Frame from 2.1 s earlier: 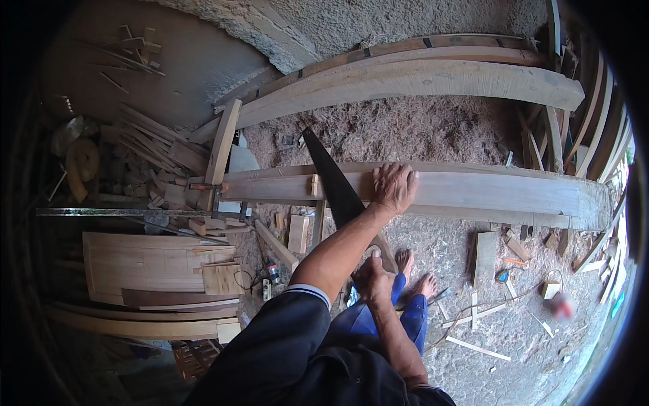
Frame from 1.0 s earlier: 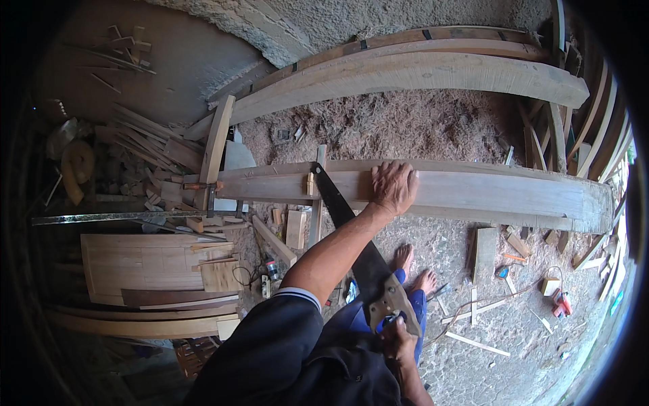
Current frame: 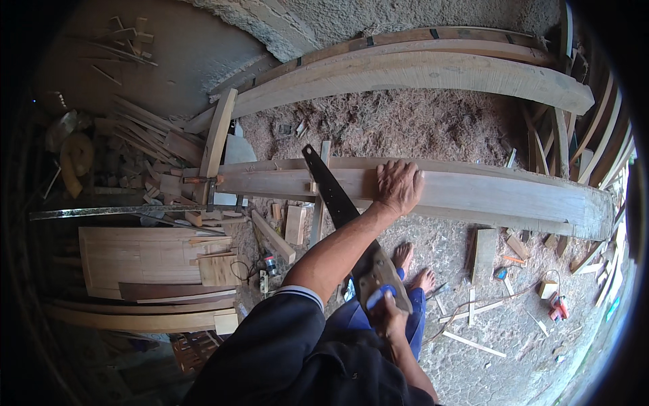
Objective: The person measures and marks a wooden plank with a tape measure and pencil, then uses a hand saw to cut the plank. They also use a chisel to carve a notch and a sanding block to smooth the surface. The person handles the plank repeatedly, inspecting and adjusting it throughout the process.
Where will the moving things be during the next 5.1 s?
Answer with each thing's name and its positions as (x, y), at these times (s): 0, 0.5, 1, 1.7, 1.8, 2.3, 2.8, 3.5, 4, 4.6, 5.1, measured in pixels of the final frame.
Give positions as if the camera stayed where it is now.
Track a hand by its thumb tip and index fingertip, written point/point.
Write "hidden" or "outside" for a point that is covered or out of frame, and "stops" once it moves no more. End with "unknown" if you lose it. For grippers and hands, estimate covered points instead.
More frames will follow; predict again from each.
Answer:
hand saw: (351, 225) (340, 205) (308, 229) (329, 154) (327, 119) (359, 76) (362, 68) (349, 65) stops
thin wooden strip: (319, 208) (319, 208) (319, 208) (319, 208) (319, 208) (319, 208) (326, 208) (327, 208) (326, 233) (286, 288) (266, 271)
small wooden offcut: (312, 187) (312, 187) (263, 170) hidden hidden hidden hidden hidden hidden hidden hidden
left hand: (422, 175)/(414, 174) (423, 175)/(415, 174) (423, 176)/(414, 175) (279, 223)/(268, 209) (277, 236)/(268, 225) (333, 244)/(315, 231) (340, 230)/(330, 221) (342, 226)/(332, 217) (340, 247)/(333, 239) (300, 323)/(292, 316) (294, 292)/(286, 293)
right hand: (389, 288)/(385, 287) (372, 266)/(373, 281) (347, 274)/(345, 276) (445, 241)/(399, 176) (380, 188)/(364, 167) (416, 98)/(408, 98) (429, 73)/(422, 75) (419, 211)/(389, 178) (422, 207)/(387, 176) (411, 204)/(387, 172) (349, 195)/(332, 177)

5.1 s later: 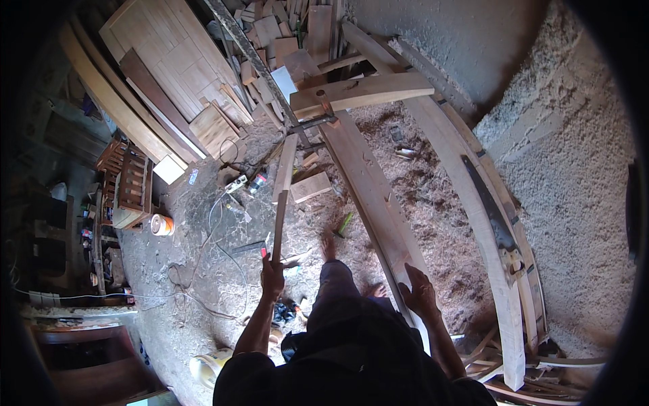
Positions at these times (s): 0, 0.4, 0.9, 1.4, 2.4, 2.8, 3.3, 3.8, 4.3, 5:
thin wooden strip: (279, 231) (251, 123) (310, 73) (303, 74) stops
long metal bar clamp: (259, 66) (259, 66) (259, 66) (290, 48) (259, 48) (259, 40) (256, 35) (250, 38) (246, 53) (243, 58)
left hand: (278, 264)/(269, 254) (246, 142)/(241, 139) (293, 86)/(292, 79) (227, 75)/(252, 72) (238, 77)/(264, 80) (241, 72)/(266, 78) (247, 69)/(265, 81) (250, 69)/(266, 78) (244, 70)/(261, 81) (243, 74)/(261, 84)
right hand: (401, 286)/(408, 265) (367, 219)/(372, 200) (334, 151)/(345, 136) (315, 96)/(320, 94) (308, 93)/(311, 91) (308, 93)/(310, 92) (304, 90)/(307, 91) (325, 103)/(326, 96) (326, 145)/(338, 136) (328, 143)/(334, 131)

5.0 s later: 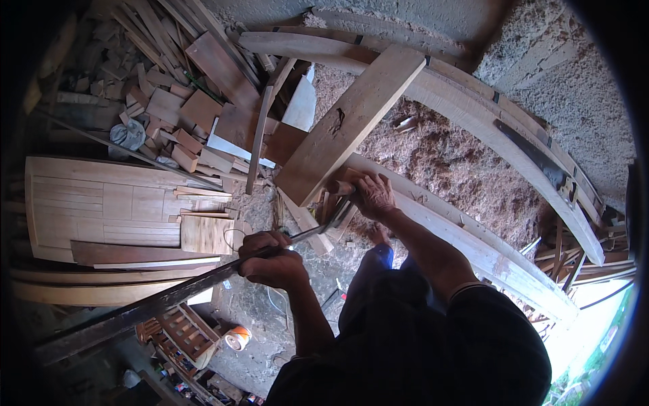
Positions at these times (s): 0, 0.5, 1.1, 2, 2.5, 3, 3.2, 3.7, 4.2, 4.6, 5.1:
long grooved wooden plank: (477, 252) (477, 252) (477, 252) (477, 252) (504, 267) (504, 265) (503, 262) (503, 264) (515, 279) (545, 311) (525, 353)
long metal bar clamp: (228, 271) (188, 266) (247, 233) hidden hidden hidden hidden hidden hidden hidden hidden
left hand: (245, 274)/(263, 242) (204, 236)/(191, 239) (264, 231)/(261, 227) (293, 189)/(286, 181) (340, 201)/(340, 203) (337, 172)/(324, 171) (333, 170)/(329, 178) (332, 166)/(330, 176) (331, 187)/(335, 178) (388, 240)/(409, 204) outside
right hand: (356, 199)/(353, 181) (361, 201)/(349, 183) (364, 200)/(353, 182) (360, 208)/(352, 190) (406, 244)/(408, 228) (493, 266)/(493, 273) (498, 265)/(494, 271) (497, 265)/(493, 266) (506, 276)/(503, 271) (549, 303)/(553, 295) (541, 338)/(546, 327)

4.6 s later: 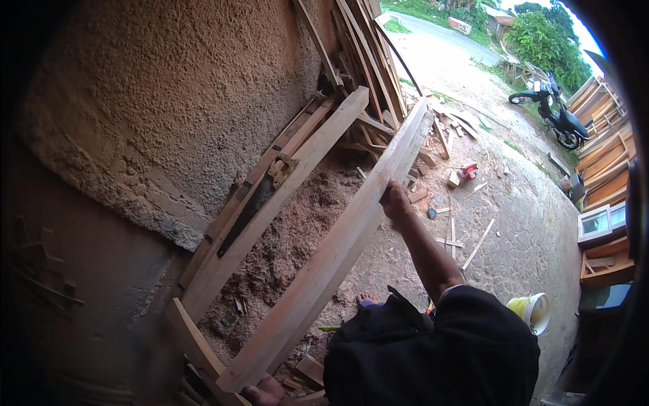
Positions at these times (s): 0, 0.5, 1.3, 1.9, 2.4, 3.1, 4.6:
long grooved wooden plank: (360, 218) (364, 301) (361, 315) (353, 325) (337, 327) (341, 333) (299, 319)
left hand: (246, 392)/(230, 372) outside/(284, 401) outside/(295, 388) outside/(289, 388) (314, 405)/(231, 401) (329, 403)/(289, 396) (288, 389)/(269, 381)
right hand: (385, 179)/(377, 176) (410, 193)/(397, 191) (411, 224)/(402, 225) (400, 219)/(386, 215) (398, 197)/(379, 191) (397, 190)/(397, 208) (374, 217)/(361, 214)

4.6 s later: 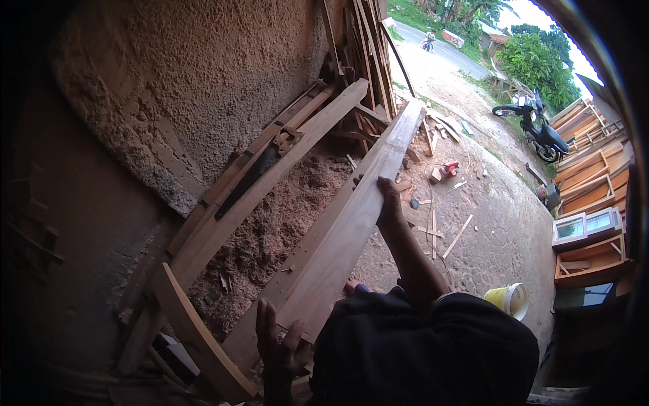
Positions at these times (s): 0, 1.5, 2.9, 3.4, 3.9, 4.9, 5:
long grooved wooden plank: (357, 215) (344, 216) (308, 263) (327, 240) stops
left hand: (314, 334)/(298, 320) (282, 313)/(265, 306) (231, 367)/(222, 367) (211, 360)/(208, 375) (212, 367)/(211, 379) stops
right hand: (384, 173)/(370, 172) (357, 196)/(350, 205) (307, 275)/(303, 287) (296, 247)/(297, 244) (298, 241)/(300, 236) stops

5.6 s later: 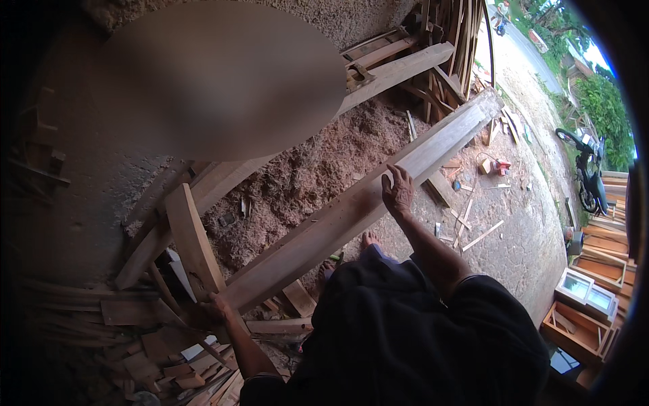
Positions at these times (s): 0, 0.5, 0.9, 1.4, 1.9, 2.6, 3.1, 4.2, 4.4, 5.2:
long grooved wooden plank: (370, 201) (355, 208) (392, 180) (449, 183) (500, 205) (506, 197) (493, 192) (517, 191) (514, 188) (466, 181)
left hand: (207, 294)/(203, 302) (204, 291)/(197, 300) (219, 295)/(217, 293) (381, 312)/(358, 286) (502, 325)/(502, 289) (500, 318)/(504, 282) (461, 315)/(473, 296) (509, 327)/(512, 325) (502, 326)/(505, 325) (409, 286)/(410, 255)
right hand: (380, 177)/(386, 165) (350, 228)/(348, 234) (381, 197)/(368, 195) (482, 136)/(470, 123) (508, 137)/(497, 131) (497, 135)/(496, 134) (516, 146)/(501, 135) (516, 148)/(508, 139) (515, 152)/(506, 134) (477, 157)/(464, 143)

